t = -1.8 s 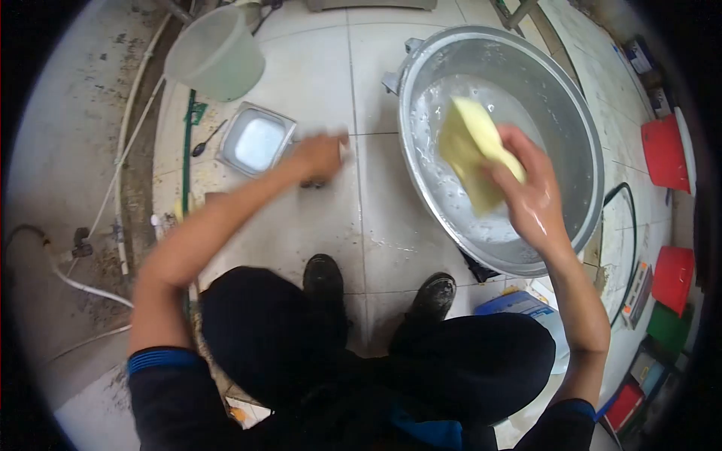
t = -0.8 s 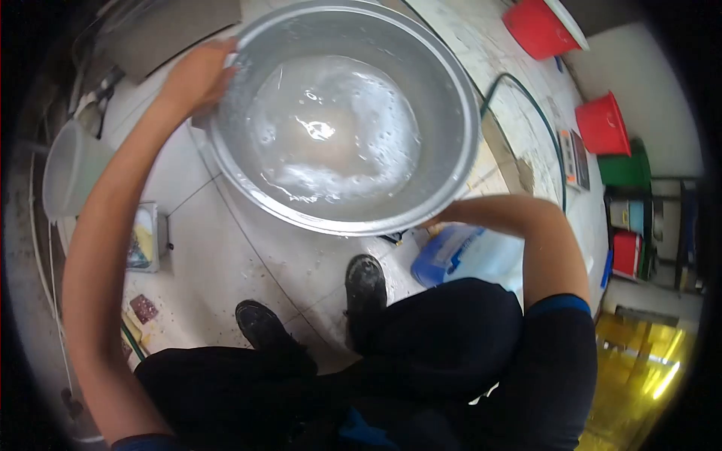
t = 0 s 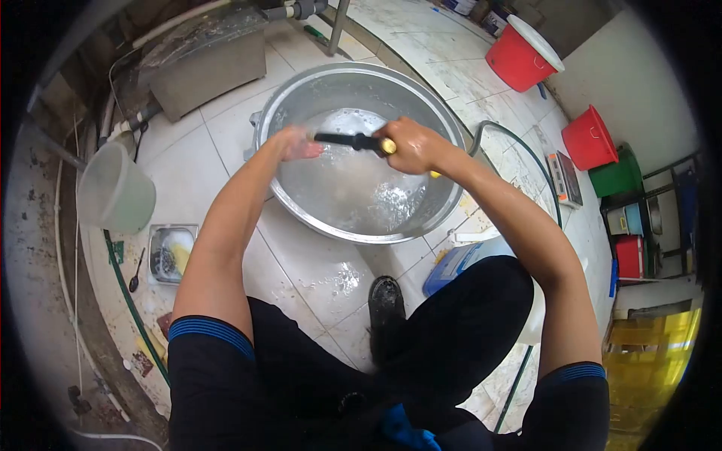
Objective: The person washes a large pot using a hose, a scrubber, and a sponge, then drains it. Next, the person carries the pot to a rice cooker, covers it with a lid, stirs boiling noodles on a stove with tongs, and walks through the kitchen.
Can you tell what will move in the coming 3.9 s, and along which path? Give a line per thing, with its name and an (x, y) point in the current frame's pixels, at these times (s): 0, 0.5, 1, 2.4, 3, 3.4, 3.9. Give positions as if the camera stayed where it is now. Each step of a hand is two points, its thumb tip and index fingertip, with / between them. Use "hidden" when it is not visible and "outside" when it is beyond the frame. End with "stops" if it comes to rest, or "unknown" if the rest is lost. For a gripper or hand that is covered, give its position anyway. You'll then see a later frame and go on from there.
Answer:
large metal pot: (359, 153) (364, 155) (362, 155) (366, 163) (363, 167) (362, 167) (363, 159)
green hose with black spray nozzle: (363, 142) (352, 150) (327, 145) (491, 148) (431, 228) (318, 183) (328, 154)
left hand: (312, 130)/(321, 136) (259, 86)/(260, 89) (258, 107)/(266, 106) (268, 116)/(264, 104) (267, 113)/(262, 109) (256, 112)/(253, 110) (263, 111)/(263, 118)
right hand: (395, 152)/(380, 143) (379, 149)/(378, 149) (360, 146)/(356, 146) (502, 156)/(510, 167) (469, 235)/(471, 233) (362, 192)/(364, 186) (368, 174)/(370, 174)

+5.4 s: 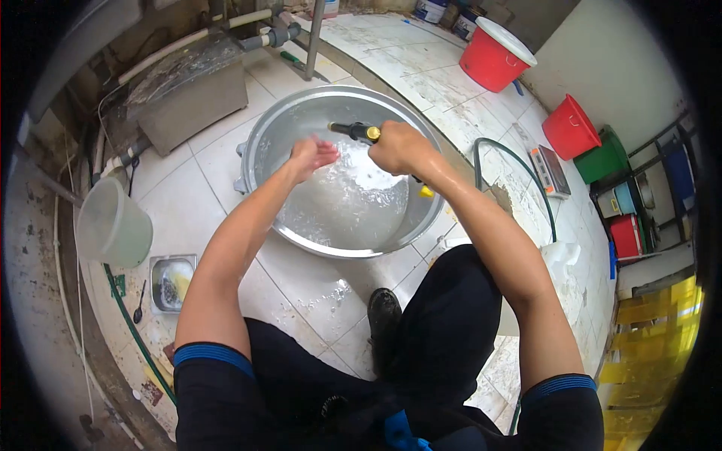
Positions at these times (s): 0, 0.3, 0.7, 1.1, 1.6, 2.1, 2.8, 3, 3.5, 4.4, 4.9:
green hose with black spray nozzle: (360, 132) (339, 140) (392, 174) (397, 203) (335, 144) (321, 190) (323, 188) (343, 203) (465, 170) (351, 109) (314, 155)
left hand: (323, 135)/(333, 145) (360, 127)/(370, 135) (422, 181)/(415, 188) (417, 211)/(411, 213) (356, 143)/(363, 165) (254, 138)/(249, 132) (261, 149)/(263, 157) (260, 152)/(264, 160) (259, 152)/(261, 162) (257, 151)/(262, 160) (253, 138)/(258, 151)
right hand: (378, 147)/(388, 152) (361, 165)/(361, 150) (331, 83)/(336, 80) (336, 80)/(340, 76) (352, 181)/(344, 157) (334, 192)/(344, 184) (344, 201)/(355, 193) (368, 214)/(387, 207) (482, 185)/(494, 182) (363, 119)/(377, 117) (330, 174)/(342, 168)

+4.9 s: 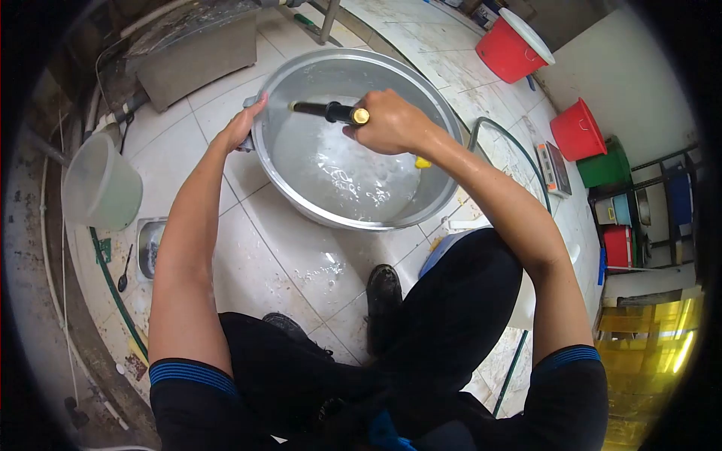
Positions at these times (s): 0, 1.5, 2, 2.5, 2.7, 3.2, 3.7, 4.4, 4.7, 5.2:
green hose with black spray nozzle: (338, 113) (375, 83) (451, 153) (465, 116) (420, 105) (386, 152) (386, 166) (384, 162) (432, 125) (459, 138)
left hand: (265, 92)/(266, 108) (253, 93)/(241, 118) (262, 111)/(243, 121) (262, 109)/(241, 119) (260, 109)/(239, 119) (262, 110)/(238, 120) (261, 110)/(238, 120) (274, 102)/(263, 80) (275, 86)/(266, 74) (237, 132)/(242, 118)
right hand: (355, 135)/(366, 131) (388, 97)/(396, 94) (466, 161)/(477, 170) (470, 130)/(481, 131) (429, 120)/(443, 118) (400, 165)/(400, 161) (403, 178)/(404, 177) (404, 173)/(402, 169) (446, 144)/(439, 129) (465, 140)/(462, 135)

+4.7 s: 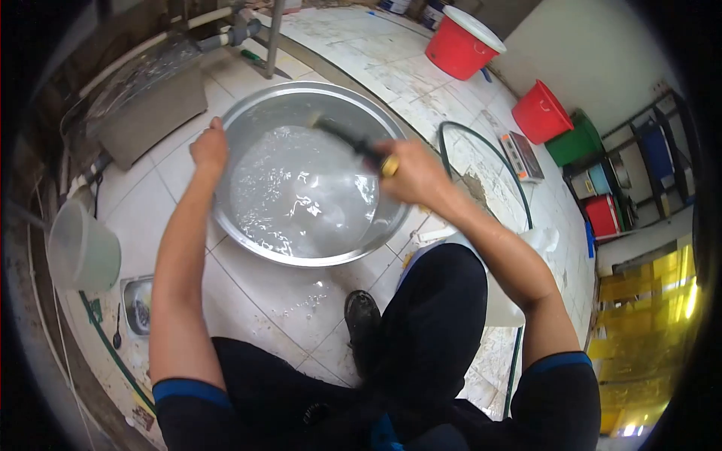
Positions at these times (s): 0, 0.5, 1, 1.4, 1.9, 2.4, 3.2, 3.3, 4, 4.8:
large metal pot: (314, 174) (304, 182) (285, 202) (272, 210) (265, 221) (248, 204) (299, 182) (300, 182) (279, 163) (237, 146)
green hose with black spray nozzle: (367, 151) (414, 150) hidden hidden hidden hidden (366, 156) stops
left hand: (221, 135)/(211, 124) (191, 188)/(194, 173) (169, 266)/(173, 262) (196, 291)/(187, 305) (159, 266)/(148, 284) (130, 239)/(129, 245) (275, 159)/(242, 137) (280, 158)/(247, 133) (241, 91)/(209, 98) (162, 59)/(158, 59)
right hand: (384, 169)/(376, 153) (419, 151)/(416, 146) (368, 140)/(364, 145) (377, 198)/(381, 195) (406, 163)/(404, 167) (346, 76)/(350, 90) (350, 232)/(334, 233) (339, 227)/(321, 227) (318, 219)/(305, 225) (289, 157)/(278, 176)

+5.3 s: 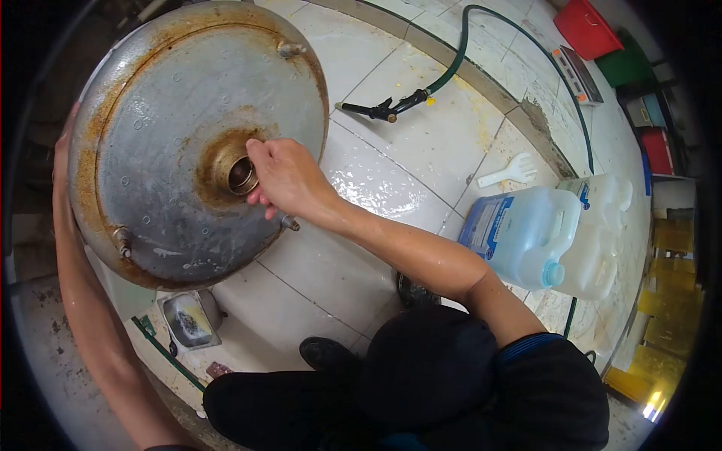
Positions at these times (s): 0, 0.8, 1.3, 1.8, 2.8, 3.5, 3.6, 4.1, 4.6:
large metal pot: (199, 147) (200, 163) (203, 169) (249, 187) (312, 250) (328, 266) (308, 255) (301, 265) hidden
left hand: (78, 110)/(85, 100) (79, 119)/(94, 118) (77, 111)/(85, 111) (129, 120)/(123, 153) (336, 405)/(291, 406) (184, 377)/(178, 351) (163, 358)/(187, 347) (159, 330)/(163, 348) unknown
right hand: (253, 136)/(260, 176) (252, 188)/(261, 187) (288, 125)/(279, 182) (367, 211)/(341, 244) (389, 122)/(405, 138) (393, 121)/(415, 124) (385, 119)/(411, 124) (390, 125)/(413, 125) unknown

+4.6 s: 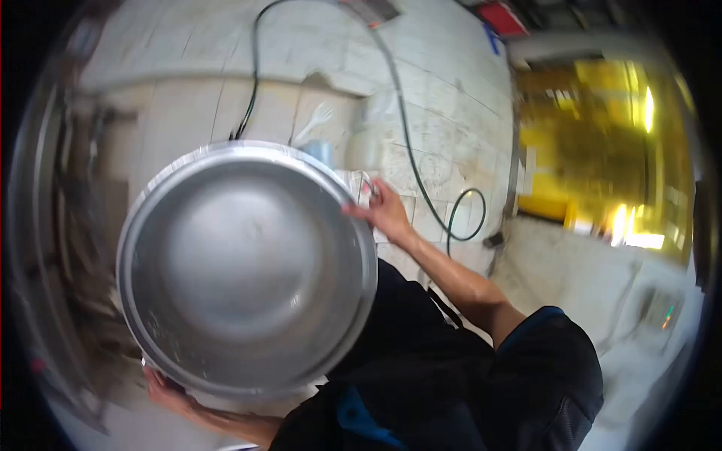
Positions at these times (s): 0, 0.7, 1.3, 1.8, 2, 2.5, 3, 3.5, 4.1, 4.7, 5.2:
large metal pot: (247, 271) (525, 240) (610, 195) (614, 179) (615, 177) (609, 179) (611, 186) (616, 192) (612, 205) (620, 252) (615, 275)
yellow plastic strip curtain: (604, 152) (604, 152) (604, 152) (604, 152) (604, 152) (604, 152) (638, 182) (633, 200) (616, 230) (621, 237) (621, 237)
left hand: (144, 368)/(146, 355) (599, 154)/(548, 178) (609, 120)/(605, 121) (611, 131)/(608, 126) (613, 133)/(610, 127) (624, 162)/(621, 156) (619, 170)/(618, 170) (625, 178)/(626, 177) (623, 186)/(621, 184) (631, 239)/(629, 240) (621, 268)/(619, 269)
right hand: (342, 206)/(360, 190) (531, 231)/(519, 230) (614, 243)/(606, 242) (620, 242)/(612, 243) (622, 234)/(615, 236) (599, 224)/(594, 224) (607, 222)/(603, 224) (610, 218)/(607, 222) (607, 226)/(604, 227) (625, 274)/(623, 280) (622, 284)/(620, 286)

